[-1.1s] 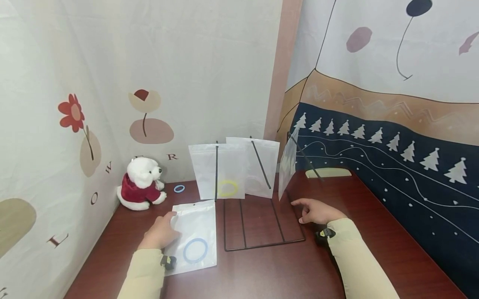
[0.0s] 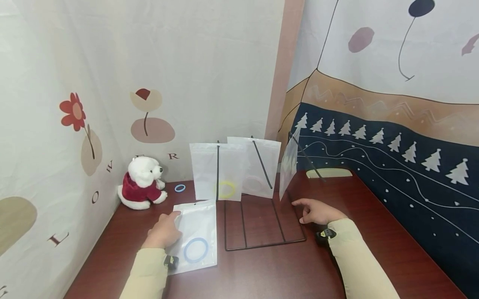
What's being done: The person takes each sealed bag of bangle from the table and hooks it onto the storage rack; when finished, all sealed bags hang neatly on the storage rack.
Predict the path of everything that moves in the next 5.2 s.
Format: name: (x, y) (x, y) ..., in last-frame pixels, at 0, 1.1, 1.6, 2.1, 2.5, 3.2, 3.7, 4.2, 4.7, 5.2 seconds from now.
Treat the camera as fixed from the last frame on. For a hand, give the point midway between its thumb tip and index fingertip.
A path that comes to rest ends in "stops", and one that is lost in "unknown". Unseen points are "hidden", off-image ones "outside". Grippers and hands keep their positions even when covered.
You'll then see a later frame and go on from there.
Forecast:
sealed bag with blue bangle: (193, 236) (193, 236) (194, 236) (195, 236) (195, 235) (188, 230) (185, 232) (183, 230) (182, 228) (178, 227)
left hand: (172, 224) (173, 224) (175, 224) (176, 226) (175, 222) (168, 208) (163, 202) (159, 199) (157, 198) (153, 200)

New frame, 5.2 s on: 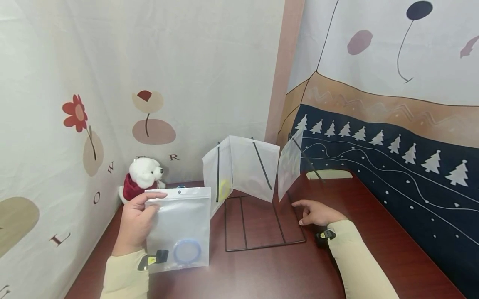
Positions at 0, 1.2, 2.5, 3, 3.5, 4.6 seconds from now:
sealed bag with blue bangle: (179, 228) (184, 232) (215, 230) (220, 225) (228, 224) (229, 212)
left hand: (153, 200) (154, 208) (187, 209) (191, 209) (201, 219) (208, 220)

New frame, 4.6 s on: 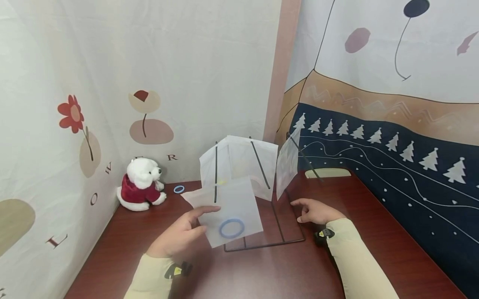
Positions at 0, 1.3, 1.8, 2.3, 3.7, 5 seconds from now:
sealed bag with blue bangle: (228, 212) (231, 210) (227, 212) (222, 200) (217, 185) (216, 180)
left hand: (207, 221) (216, 234) (212, 226) (207, 218) (200, 210) (196, 205)

